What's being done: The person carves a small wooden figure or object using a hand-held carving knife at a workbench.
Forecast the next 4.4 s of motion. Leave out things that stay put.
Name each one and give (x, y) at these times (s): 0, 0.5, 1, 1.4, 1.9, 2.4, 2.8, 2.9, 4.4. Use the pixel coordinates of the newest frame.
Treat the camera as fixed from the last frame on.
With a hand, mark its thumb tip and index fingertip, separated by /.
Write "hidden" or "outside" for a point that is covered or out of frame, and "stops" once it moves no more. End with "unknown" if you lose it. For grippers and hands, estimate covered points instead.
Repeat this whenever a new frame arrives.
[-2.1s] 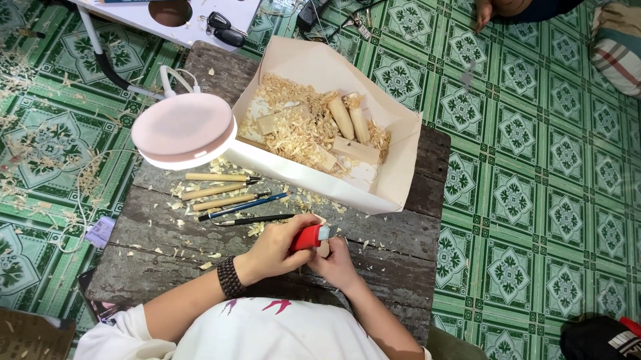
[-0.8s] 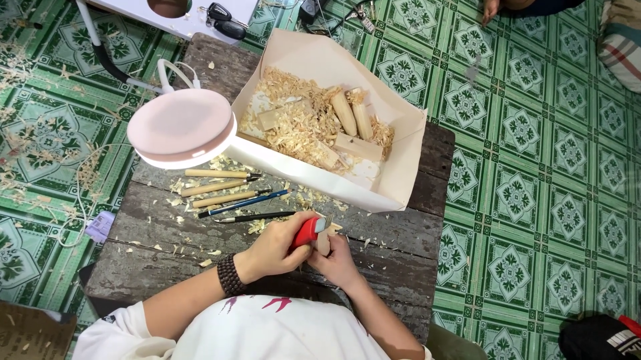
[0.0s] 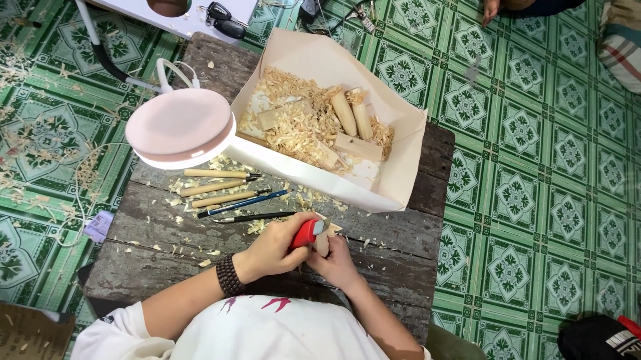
red utility knife: (304, 233) (303, 227) (303, 198) (299, 205) (280, 210) stops
partly carved wooden block: (322, 243) (323, 237) (337, 215) (335, 222) stops
left hand: (305, 244)/(319, 217) (306, 241)/(318, 213) (300, 214)/(298, 185) (299, 212)/(300, 193) outside/(301, 314) outside outside outside (286, 230)/(298, 209)
right hand: (300, 252)/(311, 256) (305, 246)/(312, 243) (326, 227)/(347, 209) (349, 240)/(363, 215) (398, 254)/(414, 236) (351, 250)/(363, 225) (323, 228)/(329, 204) (324, 227)/(330, 201) (540, 242)/(525, 228)

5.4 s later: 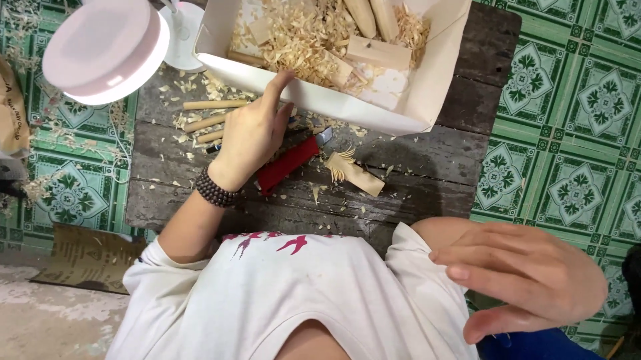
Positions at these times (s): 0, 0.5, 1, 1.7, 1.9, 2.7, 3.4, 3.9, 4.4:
left hand: (283, 106)/(286, 70) (279, 105)/(283, 90) (309, 103)/(310, 57) (316, 101)/(308, 71) (315, 100)/(307, 68) (318, 99)/(308, 65) (319, 100)/(309, 66) (319, 102)/(309, 71) (318, 104)/(308, 77)
right hand: (464, 343)/(449, 268) (527, 355)/(539, 299) unknown

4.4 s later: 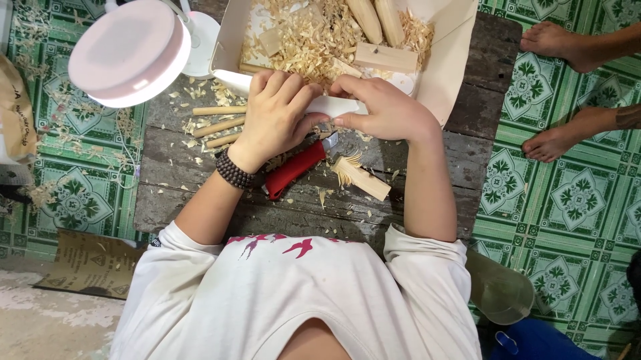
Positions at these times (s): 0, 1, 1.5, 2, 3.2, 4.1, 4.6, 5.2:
red utility knife: (296, 168) (296, 168) (296, 168) (307, 166) (313, 154) (333, 158) (332, 154) (329, 167)
partly carved wooden block: (362, 179) (362, 179) (362, 179) (370, 179) (362, 172) (377, 157) (371, 155) (385, 153)
left hand: (328, 112)/(319, 87) (333, 116)/(317, 92) (323, 121)/(319, 90) (287, 193)/(289, 182) (318, 166)/(311, 146) (325, 173)/(337, 158) (327, 169)/(331, 152) (323, 187)/(335, 168)
right hand: (344, 124)/(335, 97) (337, 122)/(330, 101) (335, 127)/(329, 102) (364, 185)/(381, 153) (361, 189)/(370, 170) (364, 169)/(370, 141) (358, 167)/(367, 141) (373, 164)/(391, 142)

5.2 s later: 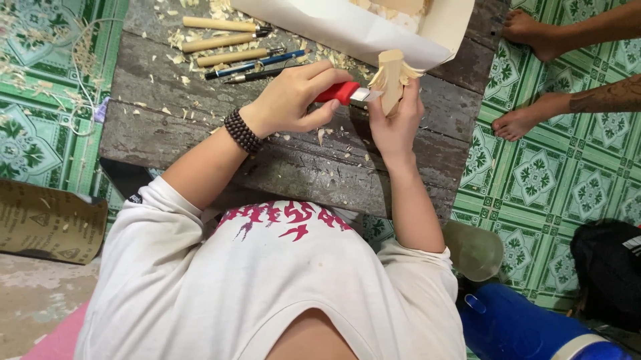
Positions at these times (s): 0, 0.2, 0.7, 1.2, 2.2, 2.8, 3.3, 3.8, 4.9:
red utility knife: (335, 93) (335, 78) (362, 216) (356, 210) (352, 183) (355, 181) (375, 165) (358, 102) (350, 106)
partly carved wooden block: (390, 82) (379, 86) (325, 122) (335, 126) (335, 111) (327, 109) (349, 104) (398, 99) (388, 94)
left hand: (333, 104)/(350, 79) (329, 90)/(343, 70) (376, 212)/(387, 242) (373, 210)/(379, 226) (370, 177)/(377, 198) (371, 173)/(375, 193) (379, 158)/(394, 167) (356, 116)/(368, 85) (352, 115)/(354, 92)
right hand: (375, 97)/(396, 69) (370, 99)/(388, 75) (324, 152)/(304, 132) (326, 151)/(320, 135) (325, 132)/(317, 113) (321, 136)/(309, 115) (338, 124)/(328, 107) (391, 105)/(378, 79) (354, 114)/(367, 98)

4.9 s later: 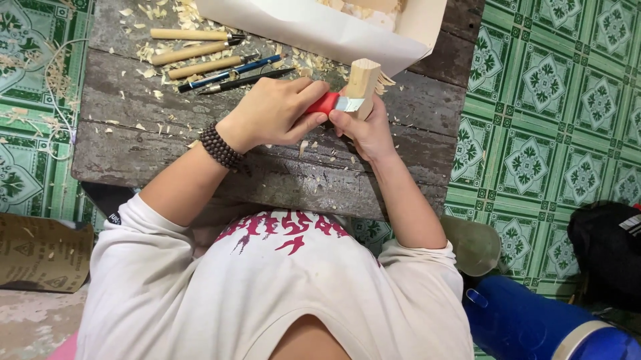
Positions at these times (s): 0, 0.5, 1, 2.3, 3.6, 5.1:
red utility knife: (322, 104) (324, 97) (321, 100) (321, 95) (332, 92) (324, 99)
left hand: (324, 113)/(325, 90) (326, 107)/(321, 87) (322, 111)/(316, 93) (323, 105)/(318, 87) (334, 102)/(327, 86) (328, 107)/(321, 95)
right hand: (328, 112)/(340, 95) (339, 93)/(344, 96) (329, 100)/(343, 98) (334, 88)/(343, 98) (347, 81)/(344, 96) (332, 97)/(347, 91)

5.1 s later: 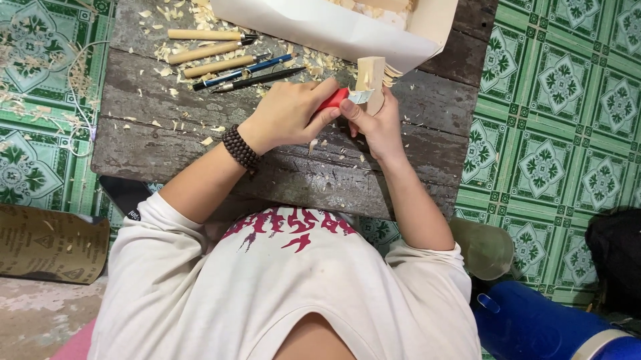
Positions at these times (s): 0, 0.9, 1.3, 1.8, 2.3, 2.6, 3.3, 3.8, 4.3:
right hand: (341, 98)/(356, 92) (341, 100)/(359, 91) (341, 105)/(359, 91) (350, 89)/(360, 85) (357, 81)/(360, 89) (356, 82)/(360, 85) (347, 99)/(360, 87) (340, 102)/(356, 95) (357, 80)/(357, 90)

